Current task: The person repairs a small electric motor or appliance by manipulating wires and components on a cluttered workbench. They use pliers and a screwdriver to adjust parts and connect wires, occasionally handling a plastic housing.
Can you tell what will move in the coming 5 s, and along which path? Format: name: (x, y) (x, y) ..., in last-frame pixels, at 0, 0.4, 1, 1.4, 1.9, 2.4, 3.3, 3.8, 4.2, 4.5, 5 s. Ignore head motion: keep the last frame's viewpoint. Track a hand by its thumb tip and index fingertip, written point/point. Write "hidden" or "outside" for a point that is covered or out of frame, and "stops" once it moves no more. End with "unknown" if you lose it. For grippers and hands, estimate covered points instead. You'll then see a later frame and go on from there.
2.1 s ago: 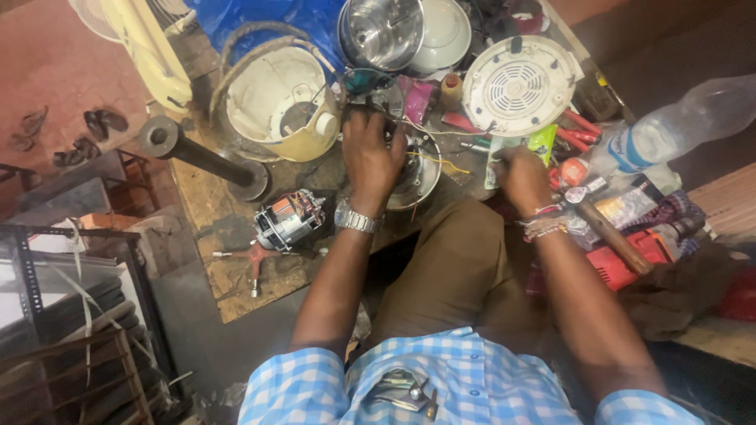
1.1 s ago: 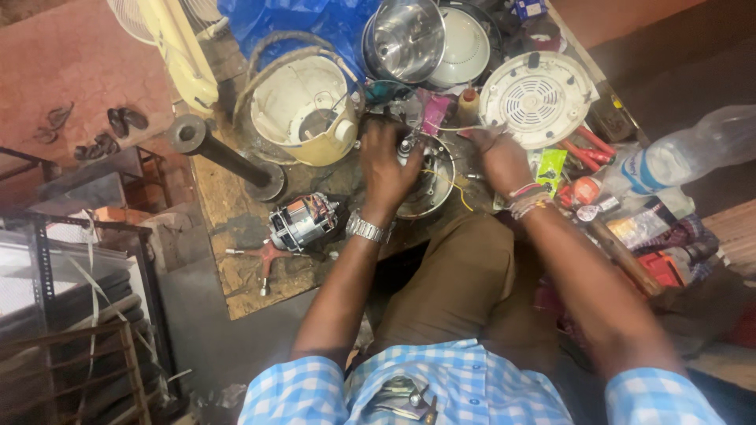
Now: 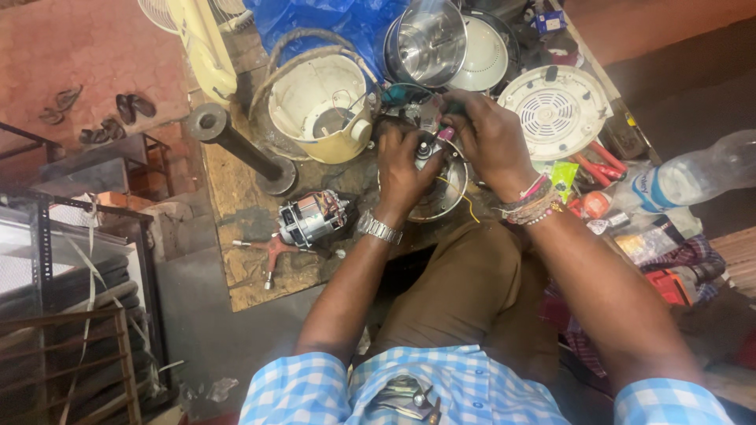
small screwdriver: (433, 118) (432, 115) (422, 116) (424, 129) (424, 118) (420, 120) (421, 121) (422, 119) (422, 129) (502, 152) hidden
left hand: (439, 154)/(425, 135) (439, 155)/(425, 136) (432, 156)/(423, 138) (431, 152)/(423, 141) (431, 150)/(421, 139) (432, 150)/(419, 137) (432, 149)/(421, 130) (434, 149)/(421, 135) (434, 151)/(421, 137) (435, 143)/(423, 134) (348, 132)/(343, 124)
right hand: (449, 116)/(449, 92) (430, 111)/(451, 103) (428, 90)/(415, 90) (428, 108)/(415, 123) (427, 92)/(409, 88) (432, 126)/(418, 123) (421, 134)/(425, 101) (431, 112)/(444, 102) (442, 135)/(431, 119) (506, 157)/(501, 150) (480, 185)/(476, 177)

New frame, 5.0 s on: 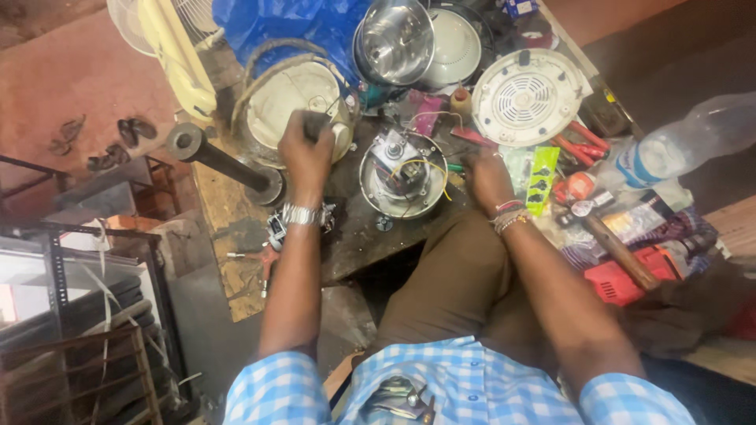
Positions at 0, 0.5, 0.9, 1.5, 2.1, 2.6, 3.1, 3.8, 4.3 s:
red-handled pliers: (576, 142) (576, 142) (576, 142) (576, 142) (576, 142) (576, 142) (594, 135) (620, 126) (444, 122)
electric motor with yellow wire: (398, 159) (398, 159) (398, 159) (398, 159) (398, 159) (398, 159) (398, 159) (407, 146) (404, 148)
left hand: (327, 126)/(321, 118) (343, 154)/(343, 138) (323, 170)/(321, 156) (322, 182)/(320, 168) (330, 155)/(314, 141) (317, 155)/(296, 150) (349, 179)/(343, 170) (419, 163)/(386, 122) (420, 147)/(392, 116)
right hand: (468, 168)/(464, 160) (454, 191)/(455, 178) (461, 196)/(457, 180) (464, 184)/(462, 173) (463, 191)/(462, 179) (492, 177)/(497, 169) (570, 138)/(582, 118) (625, 149)/(654, 139) (498, 141)/(470, 125)

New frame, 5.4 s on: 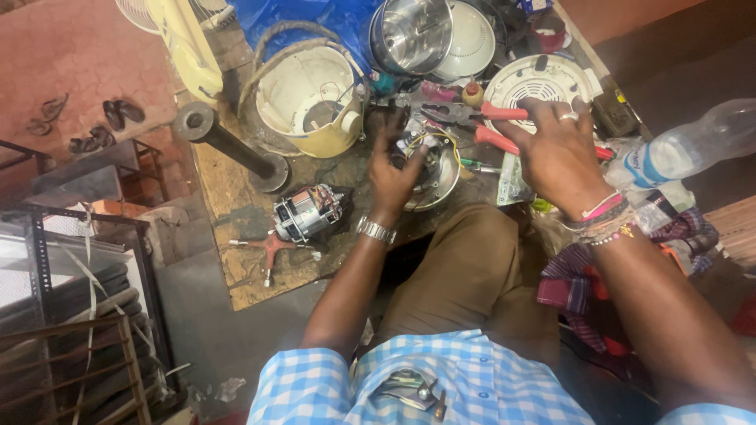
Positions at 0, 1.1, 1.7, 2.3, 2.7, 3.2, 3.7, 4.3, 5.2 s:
red-handled pliers: (478, 120) (447, 159) (464, 144) (476, 125) (473, 120) (466, 116) (464, 156) (468, 140) (460, 158)
left hand: (420, 149)/(404, 129) (414, 147)/(410, 131) (419, 146)/(407, 119) (411, 130)/(403, 113) (416, 130)/(402, 109) (414, 131)/(400, 107) (417, 130)/(399, 106) (421, 159)/(399, 116) (424, 165)/(404, 125)
right hand: (528, 146)/(500, 126) (481, 194)/(471, 168) (509, 179)/(482, 149) (531, 138)/(492, 128) (525, 132)/(489, 122) (501, 126)/(473, 110) (499, 184)/(482, 162) (519, 173)/(484, 141) (499, 189)/(476, 159)

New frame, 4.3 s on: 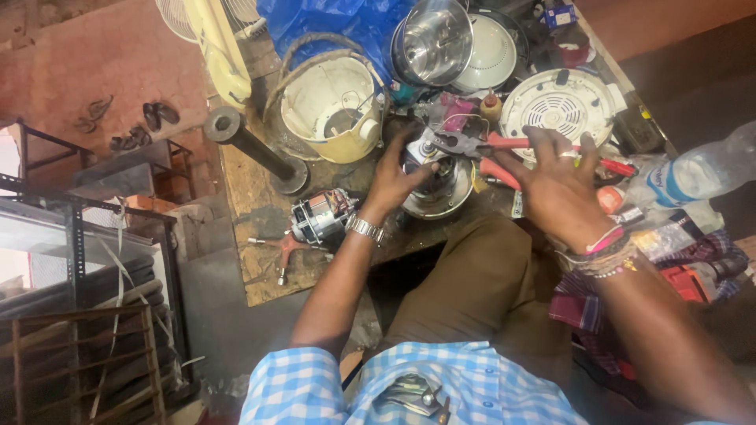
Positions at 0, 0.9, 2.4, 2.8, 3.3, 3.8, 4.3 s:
red-handled pliers: (482, 151) (473, 168) (513, 171) stops
electric motor with yellow wire: (429, 159) (431, 165) (425, 163) (393, 140) (429, 158) (429, 160) (435, 159)
left hand: (435, 168)/(416, 125) (438, 173)/(420, 134) (451, 191)/(386, 141) (408, 149)/(360, 125) (437, 166)/(391, 128) (438, 165)/(398, 131) (442, 167)/(401, 131)
right hand: (532, 185)/(498, 152) (511, 200)/(489, 169) (498, 214)/(499, 186) (456, 209)/(469, 185) (461, 195)/(476, 158) (458, 198)/(474, 160) (461, 199)/(483, 165)

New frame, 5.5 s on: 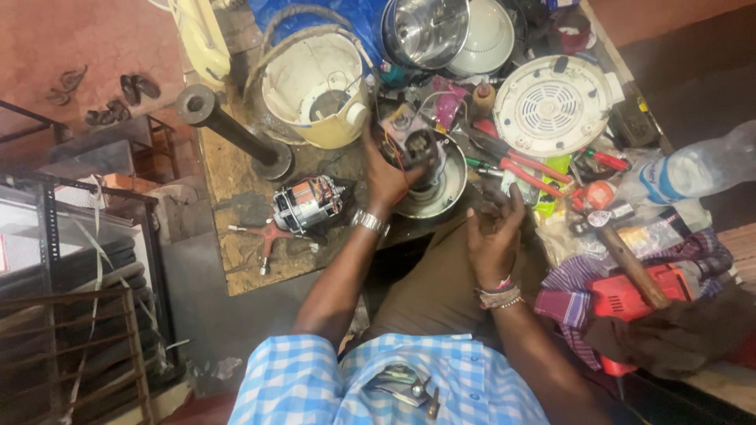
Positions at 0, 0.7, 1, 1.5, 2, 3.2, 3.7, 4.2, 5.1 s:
red-handled pliers: (506, 158) (511, 161) (509, 160) (516, 165) (505, 166) (412, 183) (425, 182) (452, 209) (476, 215)
electric motor with yellow wire: (410, 143) (422, 151) (422, 151) (427, 158) stops
left hand: (433, 162)/(365, 113) (434, 182)/(395, 124) (436, 181)/(392, 124) (404, 171)/(386, 124) (428, 178)/(420, 175) (439, 175)/(414, 125) (426, 176)/(419, 127) (426, 157)/(417, 120) (427, 140)/(420, 123)
right hand: (470, 211)/(514, 183) (528, 193)/(533, 172) (526, 187)/(534, 165) (526, 187)/(542, 182) (529, 208)/(515, 203) (404, 227)/(389, 208) (429, 237)/(414, 207) (455, 268)/(438, 225) (466, 269)/(460, 227)

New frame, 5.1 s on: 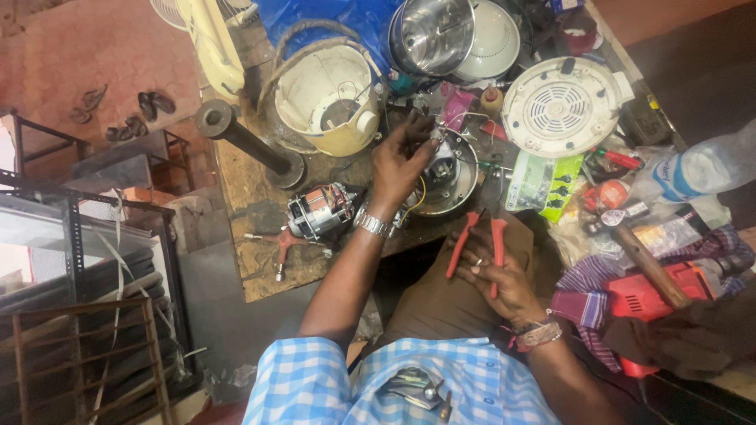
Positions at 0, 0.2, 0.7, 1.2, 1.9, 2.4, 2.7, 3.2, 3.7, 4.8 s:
red-handled pliers: (484, 217) (485, 217) (484, 217) (483, 217) (470, 312) (482, 336) stops
electric motor with yellow wire: (436, 158) (436, 158) (435, 158) (436, 158) (433, 157) (431, 156) (425, 160) (423, 160) stops
left hand: (433, 144)/(426, 127) (432, 151)/(419, 121) (425, 143)/(426, 132) (424, 143)/(427, 134) (427, 138)/(423, 121) (422, 135)/(417, 111) (422, 134)/(410, 107) (422, 134)/(408, 106) (420, 134)/(407, 107) (420, 134)/(410, 131)
right hand: (476, 271)/(469, 229) (477, 271)/(470, 229) (479, 268)/(472, 230) (479, 270)/(470, 231) (487, 324)/(481, 308) (492, 289)/(490, 275) (429, 154)/(434, 127) (425, 147)/(430, 134) (425, 145)/(432, 133) (426, 152)/(429, 133)

